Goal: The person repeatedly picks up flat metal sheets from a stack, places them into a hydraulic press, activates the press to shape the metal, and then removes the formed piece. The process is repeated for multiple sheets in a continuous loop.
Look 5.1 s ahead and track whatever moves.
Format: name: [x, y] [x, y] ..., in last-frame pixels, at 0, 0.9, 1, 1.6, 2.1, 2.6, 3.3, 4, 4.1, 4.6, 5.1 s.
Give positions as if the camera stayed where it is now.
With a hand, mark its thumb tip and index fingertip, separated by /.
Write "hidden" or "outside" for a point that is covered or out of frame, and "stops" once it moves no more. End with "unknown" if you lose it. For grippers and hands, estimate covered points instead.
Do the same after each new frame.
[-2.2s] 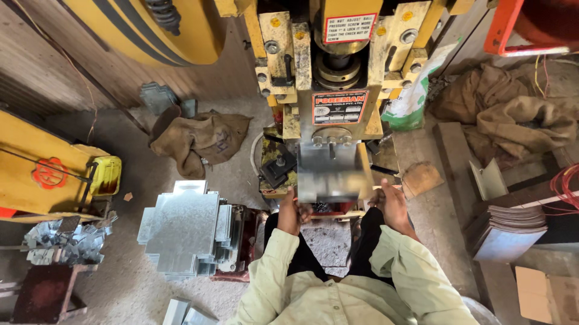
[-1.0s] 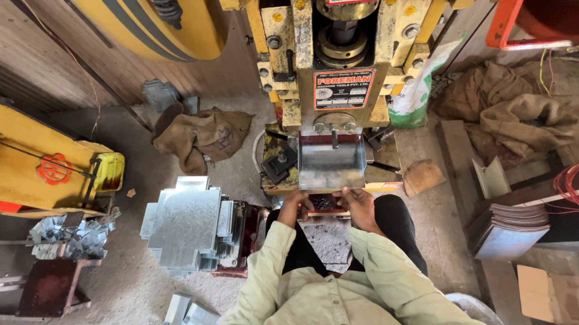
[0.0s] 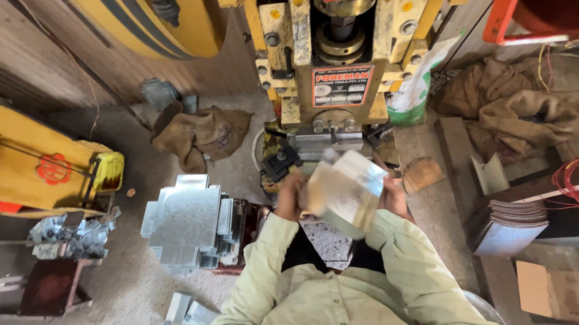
galvanized metal sheet: [346, 191] [330, 152] [331, 151] [337, 182] hidden hidden hidden hidden hidden hidden hidden
galvanized metal sheet: [185, 219] [185, 219] [185, 219] [185, 219] [185, 219] [174, 237] [309, 209] [330, 180] [328, 178] [328, 173] [327, 162]
left hand: [299, 175]/[315, 180] [308, 170]/[295, 156] [310, 170]/[293, 157] [312, 230]/[306, 214] [282, 204]/[275, 194] [154, 241]/[136, 252] [270, 207]/[269, 206] [297, 205]/[299, 199] [295, 200]/[298, 193] [287, 187]/[297, 185] [275, 183]/[296, 173]
right hand: [387, 178]/[374, 160] [350, 169]/[365, 148] [350, 171]/[371, 146] [366, 185]/[370, 173] [254, 309]/[247, 315] [343, 238]/[333, 237] [342, 240]/[335, 228] [362, 193]/[369, 174] [358, 192]/[366, 171] [377, 175]/[362, 172] [368, 163]/[365, 166]

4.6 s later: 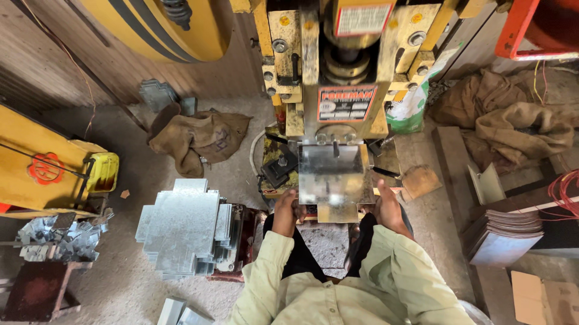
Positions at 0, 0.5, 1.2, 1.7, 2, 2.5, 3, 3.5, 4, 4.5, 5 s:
galvanized metal sheet: [334, 178] [333, 167] [325, 176] [333, 176] [333, 174] [335, 171] [339, 169] [334, 167] [338, 152] [350, 190] [332, 166]
left hand: [291, 191]/[301, 189] [281, 187]/[301, 177] [289, 199]/[293, 199] [299, 198]/[303, 194] [291, 191]/[302, 190] [281, 183]/[302, 185] [311, 193]/[313, 186] [301, 195]/[305, 188] [330, 189]/[333, 190] [329, 196]/[333, 203] [318, 193]/[296, 169]
right hand: [382, 181]/[367, 177] [373, 169]/[370, 172] [386, 201]/[388, 188] [370, 202]/[372, 185] [382, 187]/[366, 191] [383, 161]/[362, 164] [352, 196]/[348, 196] [342, 192]/[336, 199] [356, 192]/[345, 190] [395, 186]/[370, 181] [345, 188]/[366, 164]

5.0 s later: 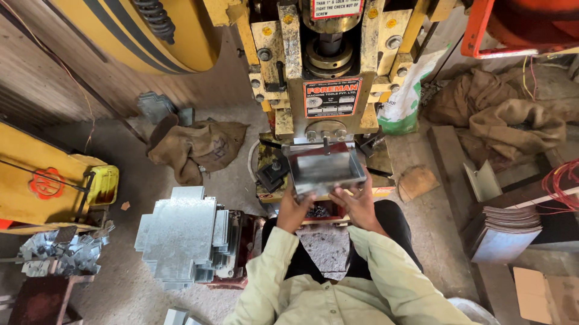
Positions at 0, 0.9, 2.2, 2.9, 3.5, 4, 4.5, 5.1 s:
galvanized metal sheet: [327, 170] [330, 161] outside hidden hidden hidden hidden hidden
galvanized metal sheet: [181, 233] [181, 233] [181, 233] [184, 232] [292, 216] [331, 200] [330, 188] [327, 168]
left hand: [314, 197]/[292, 174] [308, 182]/[290, 162] [299, 228]/[297, 222] [153, 233]/[132, 248] [254, 208]/[246, 216] [301, 221]/[297, 207] [297, 204]/[300, 198] [275, 197]/[297, 199]
right hand: [340, 192]/[361, 167] [350, 180]/[361, 163] outside [344, 256]/[338, 256] [335, 264]/[327, 244] [369, 214]/[365, 201] [367, 191]/[366, 175] [383, 178]/[371, 174]

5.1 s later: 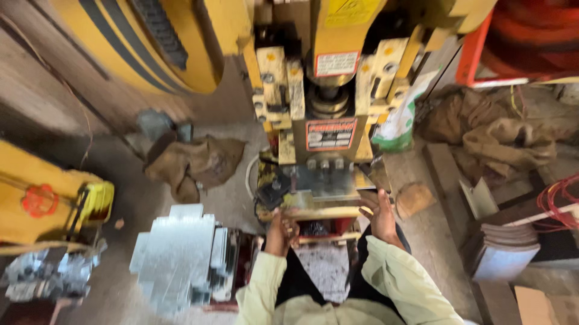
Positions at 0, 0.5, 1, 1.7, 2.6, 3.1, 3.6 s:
galvanized metal sheet: [327, 182] [338, 194] [344, 219] [335, 200] [334, 198] [331, 185] [329, 191]
left hand: [276, 212]/[297, 213] [296, 223]/[320, 210] [305, 222]/[304, 224] [306, 230]/[307, 227] [296, 220]/[303, 219] [290, 204]/[316, 214] [305, 214]/[305, 203]
right hand: [383, 192]/[371, 188] [339, 233]/[330, 231] [382, 222]/[394, 206] [372, 225]/[363, 220] [386, 208]/[359, 214] [370, 184]/[364, 185] [340, 218]/[334, 219]

